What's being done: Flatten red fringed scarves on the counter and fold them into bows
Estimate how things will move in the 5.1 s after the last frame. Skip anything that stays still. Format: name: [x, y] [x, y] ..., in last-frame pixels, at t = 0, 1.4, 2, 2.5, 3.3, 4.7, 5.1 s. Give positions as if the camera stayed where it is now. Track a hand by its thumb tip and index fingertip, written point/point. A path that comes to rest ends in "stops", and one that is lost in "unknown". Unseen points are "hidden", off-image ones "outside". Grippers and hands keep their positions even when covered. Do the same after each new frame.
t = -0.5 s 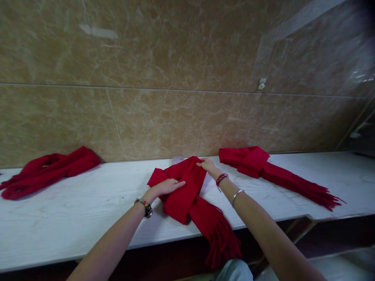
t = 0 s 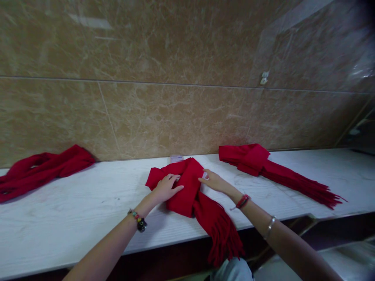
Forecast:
left hand: [182, 187]/[180, 177] [175, 189]/[171, 194] [166, 200]/[166, 192] [174, 194]/[174, 187] [182, 188]/[184, 178] [157, 172]/[152, 167] [156, 177]/[153, 168]

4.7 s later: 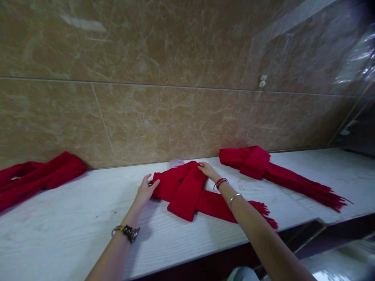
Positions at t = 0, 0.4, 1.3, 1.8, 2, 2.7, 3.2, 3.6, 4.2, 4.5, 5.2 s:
red fringed scarf: [189, 192] [187, 191] [188, 190] [188, 191] [206, 183] [256, 154] [254, 156] [254, 157] [254, 157] [255, 157] [259, 157]
left hand: [158, 180]/[152, 174] [157, 185]/[153, 175] [159, 184]/[154, 179] [164, 188]/[158, 182] [176, 177]/[168, 171] [234, 147]/[231, 144] [229, 150]/[226, 147] [232, 150]/[223, 145] [231, 150]/[222, 145] [231, 150]/[223, 143] [259, 160]/[259, 157]
right hand: [197, 166]/[196, 163] [196, 167]/[198, 162] [210, 196]/[208, 182] [196, 168]/[200, 170] [223, 160]/[220, 157] [270, 128]/[268, 128] unknown

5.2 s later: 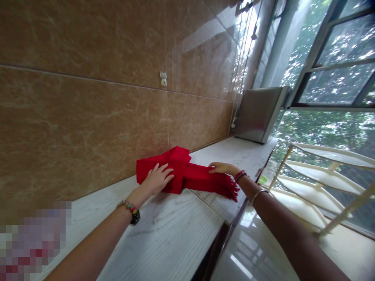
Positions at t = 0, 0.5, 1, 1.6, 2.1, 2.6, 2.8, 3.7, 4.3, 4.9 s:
left hand: [173, 177]/[175, 172] [186, 180]/[188, 174] [154, 176]/[164, 169] [142, 178]/[148, 176] [140, 180]/[147, 172] [143, 174]/[143, 166] [135, 169]/[133, 162] [141, 170]/[140, 160] [136, 177]/[138, 165] [135, 168]/[141, 164]
right hand: [211, 172]/[209, 170] [204, 178]/[203, 170] [179, 178]/[182, 162] [182, 182]/[179, 171] [178, 176]/[174, 171] [168, 176]/[172, 162] [169, 175]/[170, 161] [151, 167]/[152, 168] [155, 178]/[150, 173] [159, 165]/[151, 161]

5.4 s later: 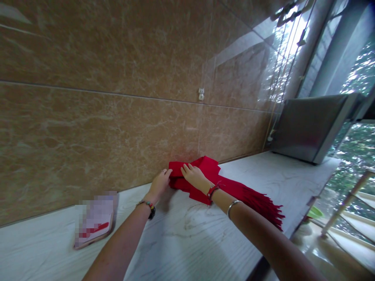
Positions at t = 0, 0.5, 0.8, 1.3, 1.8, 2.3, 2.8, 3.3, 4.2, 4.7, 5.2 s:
left hand: [168, 178]/[173, 172] [175, 177]/[178, 170] [172, 179]/[175, 171] [191, 184]/[191, 172] [202, 186]/[201, 172] [215, 194]/[217, 184] [215, 193]/[216, 183] [212, 201]/[214, 187] outside outside unknown
right hand: [185, 175]/[181, 171] [183, 192]/[178, 182] [185, 196]/[182, 185] [228, 200]/[225, 185] [246, 199]/[245, 183] [261, 205]/[253, 192] [256, 207]/[250, 205] [266, 203]/[264, 206] outside outside outside

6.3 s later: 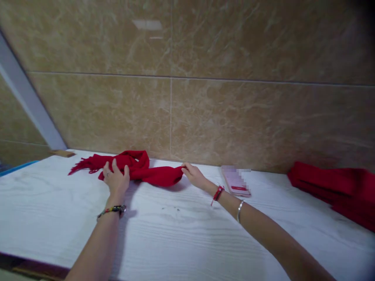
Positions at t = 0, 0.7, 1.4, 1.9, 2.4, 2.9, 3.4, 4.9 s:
red fringed scarf: [134, 168] [248, 197] [258, 203] [269, 210] [269, 212] [276, 214] [274, 216] [284, 220]
left hand: [127, 165]/[115, 159] [215, 187]/[219, 184] [235, 190]/[236, 189] [252, 197]/[251, 194] [251, 197]/[250, 193] [254, 201]/[254, 194] [246, 194]/[246, 190] [256, 196]/[254, 193]
right hand: [182, 169]/[180, 170] [312, 181]/[309, 180] [254, 198]/[249, 192] [258, 199]/[254, 197] [258, 197]/[254, 197] [274, 192]/[270, 195] [280, 189]/[275, 190] [268, 201]/[266, 199]

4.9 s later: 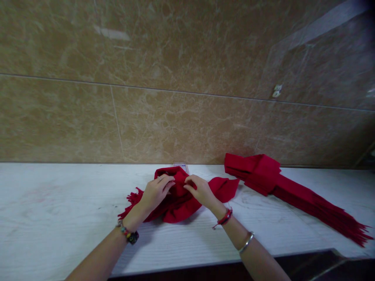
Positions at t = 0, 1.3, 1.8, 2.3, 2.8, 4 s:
left hand: [173, 183]/[175, 181] [171, 186]/[178, 181] [172, 185]/[176, 185] [176, 188]/[180, 191] [169, 179]/[171, 179] [159, 168]/[160, 170]
right hand: [184, 186]/[182, 184] [194, 176]/[192, 176] [197, 175]/[195, 176] [186, 189]/[179, 185] [197, 175]/[195, 178] [195, 181]/[191, 175]

